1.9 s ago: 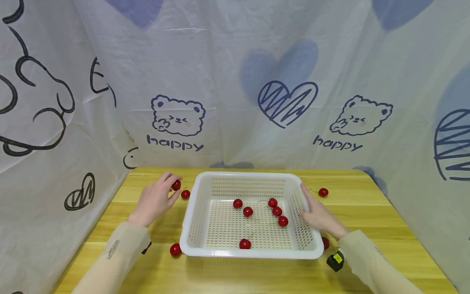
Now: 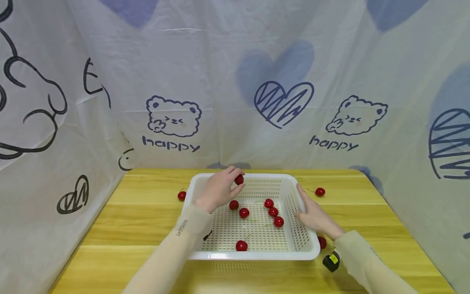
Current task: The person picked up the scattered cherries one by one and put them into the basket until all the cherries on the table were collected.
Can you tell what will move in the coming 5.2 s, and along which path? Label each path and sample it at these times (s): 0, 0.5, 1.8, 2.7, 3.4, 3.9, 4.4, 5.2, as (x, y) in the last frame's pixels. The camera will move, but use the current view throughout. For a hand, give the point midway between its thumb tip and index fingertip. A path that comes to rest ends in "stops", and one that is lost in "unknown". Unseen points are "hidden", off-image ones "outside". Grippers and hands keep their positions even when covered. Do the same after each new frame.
red cherry: (239, 180) (240, 186) (239, 193) (246, 201) stops
left hand: (242, 178) (244, 184) (241, 190) (241, 189) (223, 169) (197, 166) (185, 178) (186, 192)

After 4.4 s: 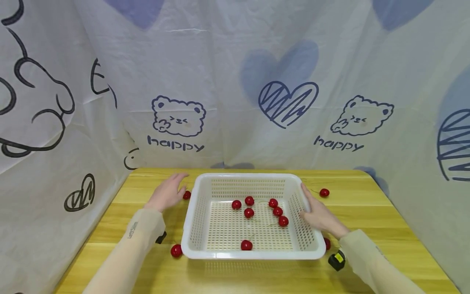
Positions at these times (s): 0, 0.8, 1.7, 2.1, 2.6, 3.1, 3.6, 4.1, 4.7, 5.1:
red cherry: (187, 195) (187, 195) hidden hidden hidden (176, 204) (173, 201) (171, 189) (179, 173) (195, 163)
left hand: (189, 178) (190, 191) (186, 202) (185, 201) (184, 203) (181, 204) (180, 200) (176, 187) (185, 172) (199, 163)

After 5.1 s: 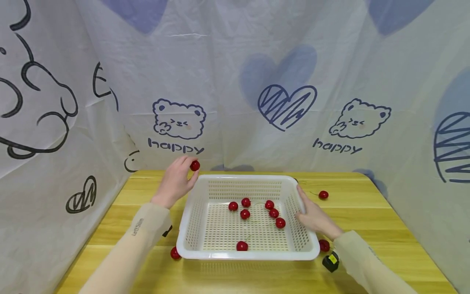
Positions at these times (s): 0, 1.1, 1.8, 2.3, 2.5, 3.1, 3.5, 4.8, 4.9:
red cherry: (195, 165) (243, 167) (249, 182) (254, 193) (256, 199) (255, 201) (245, 208) stops
left hand: (199, 165) (241, 171) (247, 185) (250, 197) (250, 203) (248, 208) (248, 208) (225, 192) (218, 193)

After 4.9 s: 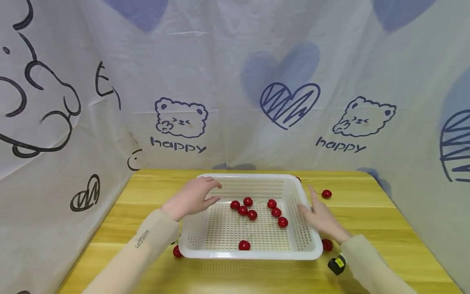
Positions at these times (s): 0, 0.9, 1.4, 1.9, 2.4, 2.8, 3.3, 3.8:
white plastic basket: (250, 216) (250, 216) (245, 206) stops
left hand: (221, 192) (190, 215) (189, 202) (185, 198) (216, 220) (221, 228) (217, 236) (215, 237)
right hand: (299, 191) (301, 205) (294, 198) (297, 195) (313, 208) (309, 229) (308, 240) (307, 241)

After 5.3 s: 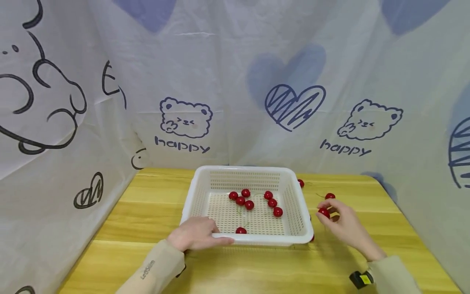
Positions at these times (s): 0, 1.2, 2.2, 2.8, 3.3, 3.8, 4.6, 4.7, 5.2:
red cherry: (324, 214) (270, 162) (258, 185) (256, 197) (261, 201) stops
right hand: (311, 208) (261, 161) (251, 187) (251, 191) (252, 182) (267, 166) (322, 188) (322, 191) (319, 194)

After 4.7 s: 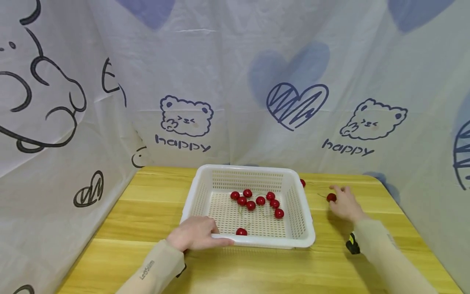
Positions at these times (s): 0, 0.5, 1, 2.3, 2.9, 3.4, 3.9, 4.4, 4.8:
red cherry: (331, 198) (329, 199) (328, 199) (330, 195) (325, 180) (316, 159) (290, 149) (264, 164) (260, 177)
right hand: (324, 191) (321, 194) (320, 198) (319, 191) (311, 177) (300, 156) (277, 146) (254, 162) (250, 175)

